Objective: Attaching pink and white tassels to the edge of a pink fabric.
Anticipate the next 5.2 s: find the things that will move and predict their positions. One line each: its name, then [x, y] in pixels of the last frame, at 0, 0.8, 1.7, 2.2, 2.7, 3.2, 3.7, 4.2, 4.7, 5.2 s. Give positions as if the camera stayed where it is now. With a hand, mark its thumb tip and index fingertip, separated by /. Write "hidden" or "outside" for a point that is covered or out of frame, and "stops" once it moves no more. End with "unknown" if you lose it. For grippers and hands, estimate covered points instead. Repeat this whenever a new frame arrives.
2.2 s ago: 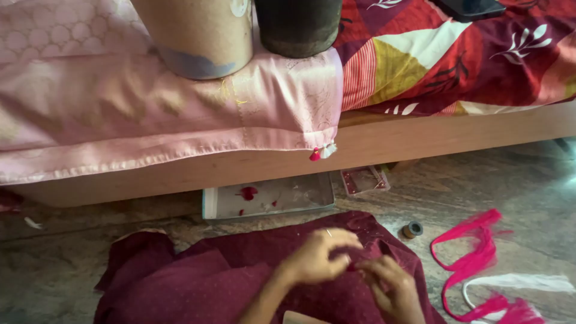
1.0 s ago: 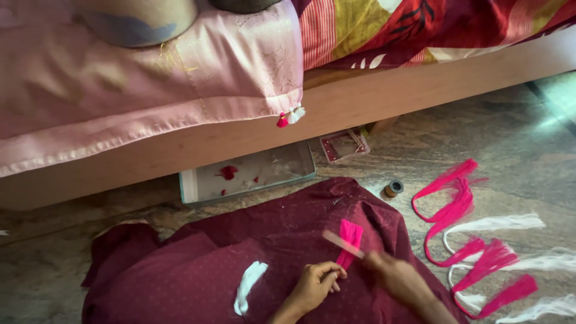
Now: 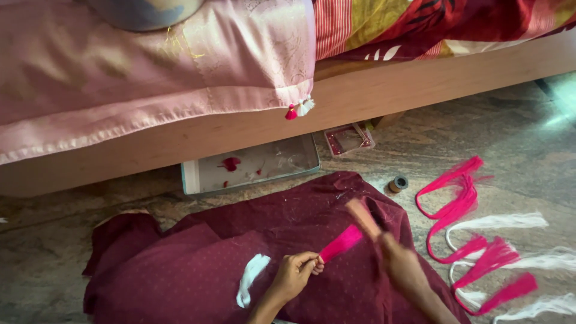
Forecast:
pink thread bundle: [339, 245] [321, 234] [288, 171] [293, 158] [290, 159] [282, 168] [287, 166] [293, 163] [285, 181] [290, 155]
beige comb: [367, 225] [342, 307] hidden hidden hidden hidden hidden hidden hidden hidden
left hand: [315, 261]/[323, 261] [311, 218]/[316, 214] [281, 121]/[288, 124] [281, 125]/[286, 124] [283, 127]/[286, 127] [277, 127]/[283, 127] [279, 127]/[285, 130] [280, 131]/[285, 130] [287, 132]/[289, 134] [284, 126]/[298, 143]
right hand: [379, 243]/[375, 247] [335, 229]/[334, 215] [295, 142]/[291, 136] [298, 136]/[294, 127] [294, 137]/[288, 128] [289, 140]/[285, 136] [290, 141]/[286, 135] [294, 143]/[289, 136] [292, 150]/[288, 142] [295, 146]/[289, 133]

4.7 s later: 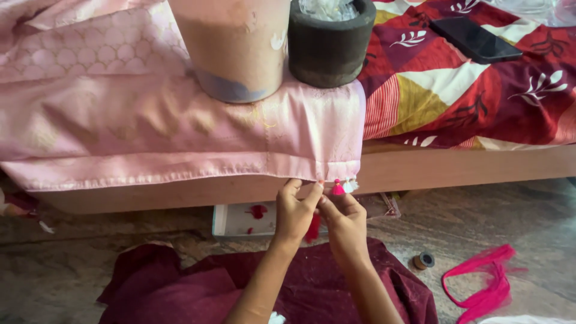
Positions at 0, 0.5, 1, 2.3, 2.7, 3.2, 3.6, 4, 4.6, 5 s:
pink thread bundle: [313, 225] [320, 202] [320, 217] [341, 195] [347, 192] [339, 198] [335, 211] [342, 181] [327, 195] [337, 184]
left hand: [321, 181]/[322, 183] [318, 175]/[327, 191] [315, 169]/[326, 171] [332, 183]/[342, 177] [333, 184]/[345, 177] [329, 181]/[343, 181] [338, 175]/[348, 162] [333, 173]/[345, 166] [323, 170]/[340, 164] [328, 177]/[348, 175]
right hand: [323, 198]/[320, 190] [327, 195]/[323, 183] [326, 194]/[324, 192] [348, 170]/[344, 169] [349, 170]/[346, 170] [354, 163]/[353, 160] [349, 159]/[343, 156] [350, 152]/[345, 150] [346, 138]/[342, 136] [371, 109]/[365, 107]

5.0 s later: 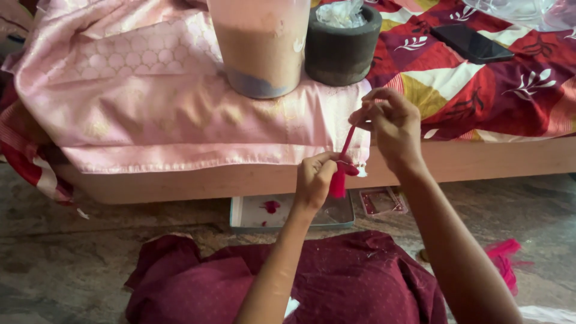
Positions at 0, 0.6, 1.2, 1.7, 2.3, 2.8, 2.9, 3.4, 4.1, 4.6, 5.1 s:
pink thread bundle: [341, 169] [353, 146] [360, 143] [346, 202] [335, 184] [333, 178] [334, 177] [329, 189] [328, 179] [327, 185] [328, 190]
left hand: [333, 164]/[350, 162] [338, 165]/[355, 166] [342, 168]/[343, 148] [343, 175]/[334, 176] [333, 181]/[323, 188] [323, 178]/[327, 176] [326, 171]/[332, 180] [329, 169]/[337, 177] [327, 167]/[334, 172] stops
right hand: [370, 103]/[365, 101] [390, 76]/[387, 77] [417, 79]/[416, 74] [360, 243]/[353, 243] [355, 175]/[333, 185] [332, 183]/[324, 185] [334, 182]/[325, 181] [334, 180]/[325, 183] outside/[362, 323] [376, 206]/[361, 189] [377, 197]/[360, 182]

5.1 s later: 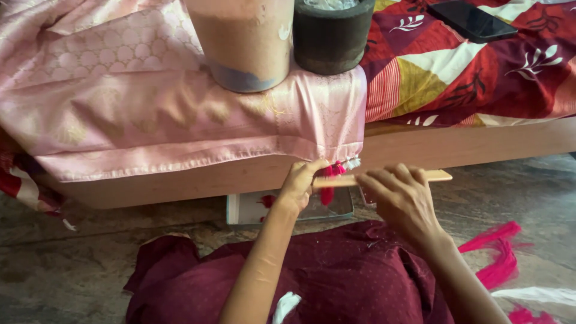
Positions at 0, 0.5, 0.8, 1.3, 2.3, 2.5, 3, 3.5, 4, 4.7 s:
pink thread bundle: [328, 185] [328, 186] [327, 180] [330, 184] [329, 201] [334, 175] [328, 199] [327, 186] hidden hidden
beige comb: [382, 179] [389, 216] [395, 200] [388, 210] hidden hidden hidden hidden hidden hidden
thin gold thread: [270, 104] [270, 104] [270, 104] [270, 104] [270, 104] [270, 104] [270, 104] [270, 104] [267, 117] [274, 123]
left hand: [326, 161]/[328, 168] [325, 163]/[333, 169] [331, 165]/[337, 174] [327, 167]/[334, 175] [331, 186]/[336, 185] [325, 189]/[327, 177] [332, 181]/[337, 182] [328, 174]/[329, 177] [321, 178]/[323, 185] [323, 175]/[326, 184]
right hand: [378, 191]/[359, 176] [383, 202]/[380, 189] [375, 181]/[361, 178] [374, 203]/[358, 197] [332, 173]/[326, 180] [334, 177]/[324, 181] [332, 190]/[319, 189] [352, 172]/[358, 168] [286, 124]/[288, 119] [290, 116]/[287, 114]

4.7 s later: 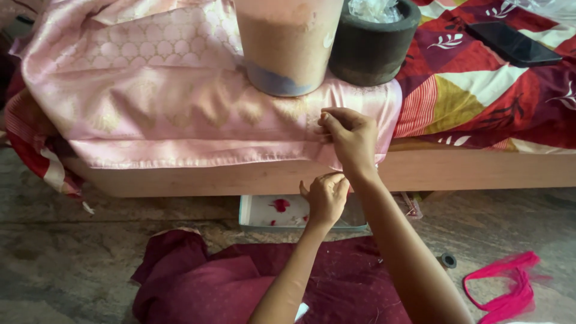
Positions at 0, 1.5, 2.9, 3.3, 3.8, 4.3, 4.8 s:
pink thread bundle: hidden [344, 185] [346, 187] [344, 193] [345, 195] [343, 180] [339, 198]
thin gold thread: [319, 121] hidden hidden [358, 173] [354, 179] [344, 171] [347, 178]

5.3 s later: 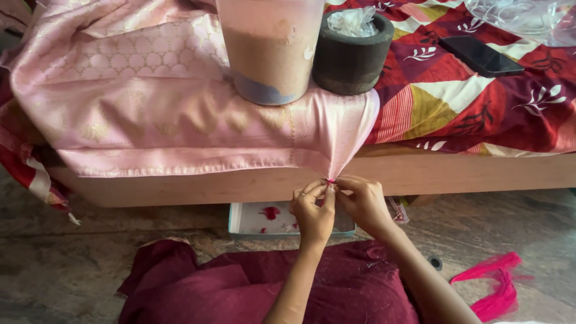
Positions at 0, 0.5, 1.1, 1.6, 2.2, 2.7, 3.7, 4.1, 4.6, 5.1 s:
pink thread bundle: [329, 184] [321, 197] [322, 198] [329, 179] [322, 198] [322, 197] [335, 197] [339, 194] [340, 179] [341, 192]
thin gold thread: [333, 184] [347, 173] [338, 178] [332, 182] [333, 182] [334, 182] [340, 178] [339, 195] hidden hidden
left hand: [330, 188]/[331, 185] [330, 186]/[333, 186] [332, 182]/[332, 183] [329, 183]/[335, 183] [333, 181]/[336, 182] [335, 183]/[334, 180] [333, 179]/[332, 182] [337, 181]/[338, 186] [339, 181]/[338, 184] [337, 180]/[341, 173]
right hand: [337, 191]/[334, 180] [355, 189]/[344, 180] [326, 173]/[322, 167] [338, 186]/[335, 176] [323, 169]/[322, 167] [344, 177]/[338, 171] [353, 185]/[348, 177] [350, 172]/[348, 172] [348, 178]/[339, 179] [349, 176]/[341, 177]

